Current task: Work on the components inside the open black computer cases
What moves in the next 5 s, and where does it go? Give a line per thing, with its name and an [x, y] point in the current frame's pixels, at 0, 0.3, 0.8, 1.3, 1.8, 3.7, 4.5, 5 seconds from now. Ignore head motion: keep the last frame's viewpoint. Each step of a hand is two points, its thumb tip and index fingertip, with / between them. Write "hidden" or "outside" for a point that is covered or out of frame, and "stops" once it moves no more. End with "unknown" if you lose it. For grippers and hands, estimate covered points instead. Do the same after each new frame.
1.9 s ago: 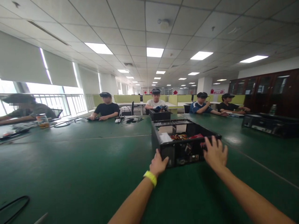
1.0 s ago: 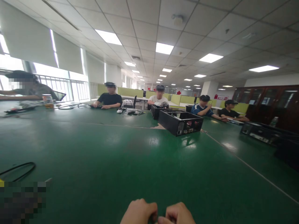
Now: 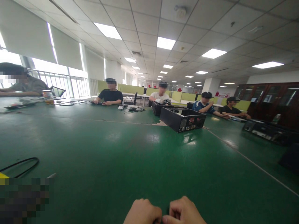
black computer case with yellow-labelled power supply: hidden hidden hidden hidden hidden [194, 148] [200, 180] [180, 197]
dark CPU cooler fan: hidden hidden hidden hidden hidden hidden [186, 182] [172, 199]
left hand: outside outside outside outside outside [159, 197]/[149, 211] [187, 130]/[175, 137] [171, 182]/[173, 179]

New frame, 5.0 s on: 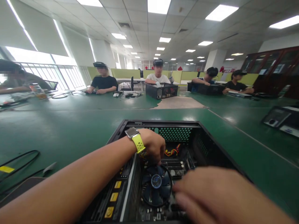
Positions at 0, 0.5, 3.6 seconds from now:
dark CPU cooler fan: [156, 182] [167, 157] hidden
left hand: [160, 165]/[164, 161] [163, 145]/[169, 151] [115, 159]/[112, 168]
right hand: [174, 172]/[179, 175] [192, 144]/[195, 146] [255, 151]/[256, 139]

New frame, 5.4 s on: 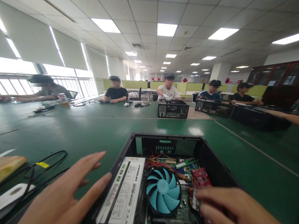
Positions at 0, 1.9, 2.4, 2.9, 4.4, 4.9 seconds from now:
right hand: [201, 195]/[192, 191] [175, 169]/[171, 163] [177, 171]/[173, 166] [175, 172]/[173, 167] [175, 171]/[173, 165] [176, 170]/[173, 163]

